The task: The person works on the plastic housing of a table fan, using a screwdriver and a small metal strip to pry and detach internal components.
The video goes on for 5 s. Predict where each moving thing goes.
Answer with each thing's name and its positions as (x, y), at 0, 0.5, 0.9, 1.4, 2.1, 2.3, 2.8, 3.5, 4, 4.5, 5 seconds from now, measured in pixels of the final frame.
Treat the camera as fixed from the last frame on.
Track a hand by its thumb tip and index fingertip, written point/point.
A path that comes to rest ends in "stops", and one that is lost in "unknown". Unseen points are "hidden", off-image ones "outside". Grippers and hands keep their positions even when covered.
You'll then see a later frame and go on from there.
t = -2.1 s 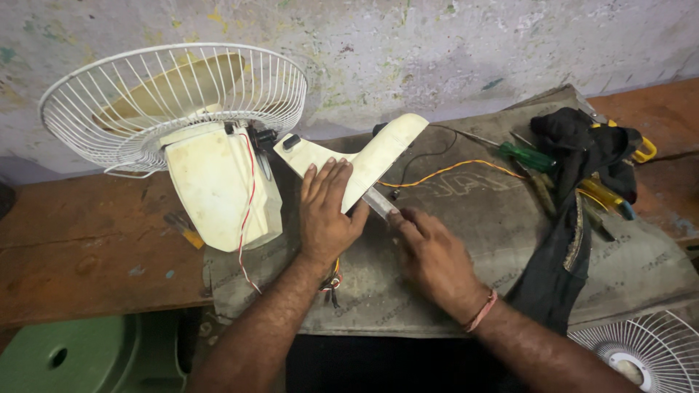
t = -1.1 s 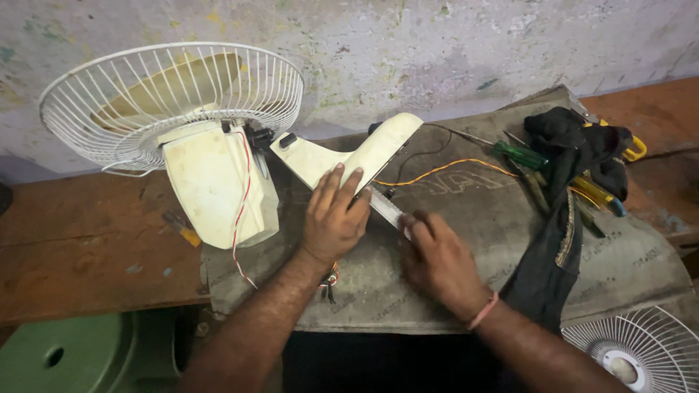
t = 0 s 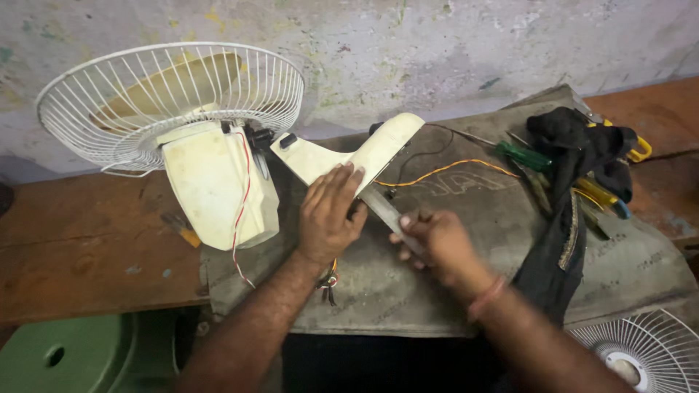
flat metal strip: (393, 221) (388, 208) (401, 218) (389, 210) (386, 207) (383, 204) (396, 222) (385, 200) stops
left hand: (361, 201)/(360, 170) (366, 201)/(368, 182) (363, 202)/(370, 177) (365, 198)/(352, 162) stops
right hand: (403, 219)/(399, 226) (402, 240)/(396, 210) (410, 216)/(403, 219) (400, 236)/(399, 210) (398, 230)/(395, 210) (398, 230)/(396, 210) (402, 213)/(397, 223) (395, 229)/(395, 207) (393, 230)/(391, 208) (396, 226)/(392, 207) (396, 222)/(393, 202)

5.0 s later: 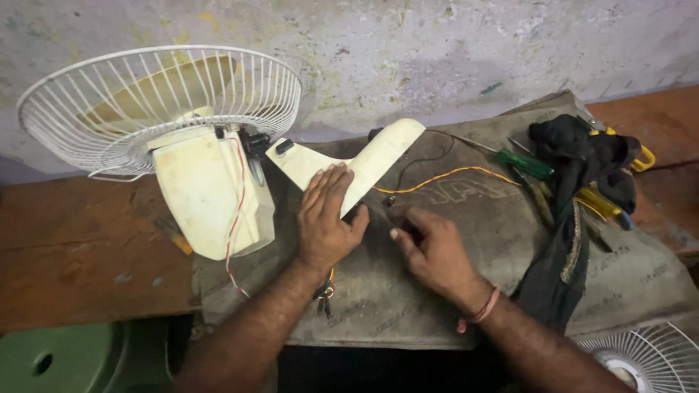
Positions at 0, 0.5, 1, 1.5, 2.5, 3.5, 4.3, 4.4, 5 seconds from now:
white table fan: (222, 158) (220, 158) (220, 156) (221, 156) (221, 162) (221, 162) (215, 173) (210, 172) (209, 156)
flat metal strip: (387, 214) (370, 203) (364, 204) (363, 208) (389, 199) (367, 249) (396, 211) (390, 219) (390, 221)
left hand: (360, 204)/(349, 171) (356, 204)/(347, 171) (350, 208)/(347, 169) (349, 216)/(347, 172) (320, 214)/(312, 177) (355, 245)/(355, 252) (322, 195)/(314, 185) (318, 184)/(315, 175) (292, 156)/(319, 139)
right hand: (396, 234)/(393, 213) (376, 218)/(366, 191) (377, 224)/(374, 198) (375, 223)/(378, 210) (391, 207)/(386, 205) (381, 279)/(379, 238) (404, 234)/(404, 220) (403, 233)/(401, 219) (416, 243)/(410, 223)

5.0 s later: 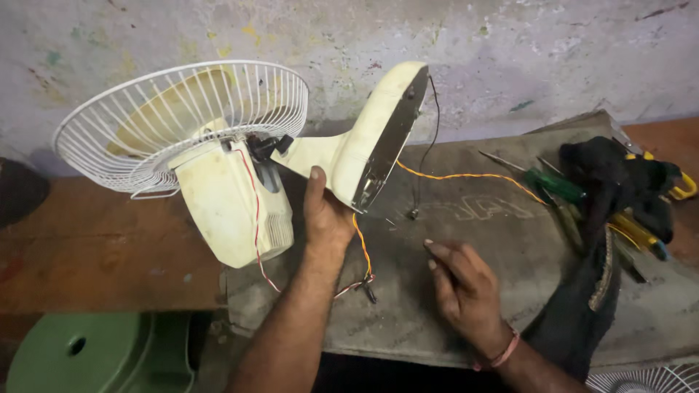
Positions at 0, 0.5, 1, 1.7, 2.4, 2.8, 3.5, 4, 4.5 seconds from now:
white table fan: (235, 169) (232, 157) (231, 156) (232, 153) (229, 151) stops
flat metal strip: (410, 239) (402, 218) (392, 217) (387, 216) (396, 209) (405, 212) (401, 220) (403, 216) (412, 220)
left hand: (315, 167)/(343, 151) (317, 177)/(349, 153) (315, 179)/(348, 153) (317, 179)/(349, 155) (321, 176)/(351, 156) (326, 176)/(351, 156) (327, 177)/(352, 161) stops
right hand: (435, 263)/(430, 242) (433, 249)/(427, 229) (424, 244)/(417, 225) (413, 243)/(410, 228) (430, 222)/(432, 216) (427, 228)/(430, 212) (419, 220)/(425, 231) (414, 243)/(426, 224) (416, 219)/(421, 236)

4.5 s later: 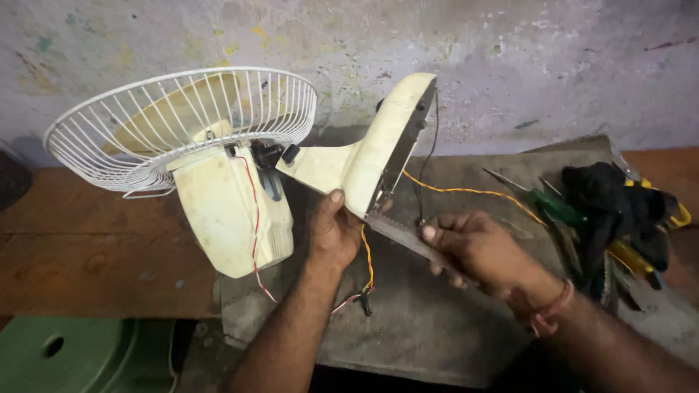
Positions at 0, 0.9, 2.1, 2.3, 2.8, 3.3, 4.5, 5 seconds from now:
flat metal strip: (415, 246) (419, 250) (418, 255) (391, 234) (424, 255) (432, 221) (398, 240) (396, 242)
right hand: (419, 246)/(423, 263) (418, 239)/(417, 251) (407, 243)/(411, 254) (397, 252)/(409, 234) (400, 229)/(399, 242) (437, 247)/(427, 231) (436, 275)/(420, 240) (432, 275)/(415, 241)

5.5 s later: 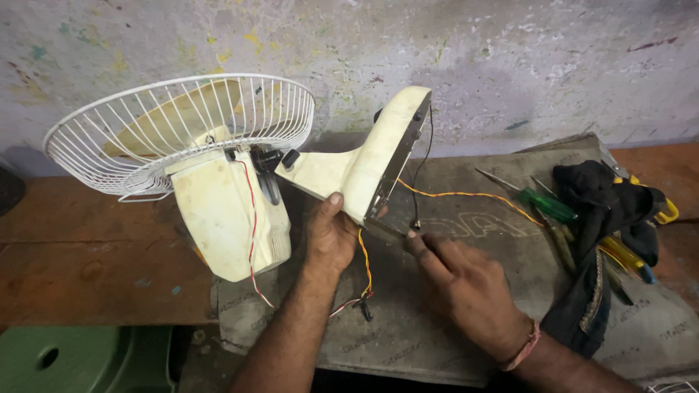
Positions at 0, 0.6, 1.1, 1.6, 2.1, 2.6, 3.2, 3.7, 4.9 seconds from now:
flat metal strip: (392, 237) (416, 248) (394, 232) (402, 245) (390, 236) (380, 230) (377, 228) (379, 223) (418, 227)
right hand: (433, 278)/(410, 236) (424, 240)/(416, 243) (416, 265)/(416, 239) (411, 248)/(412, 253) (403, 257)/(405, 233) (393, 255)/(395, 242) (402, 258)/(398, 233) (389, 233)/(393, 232) (427, 259)/(419, 219)

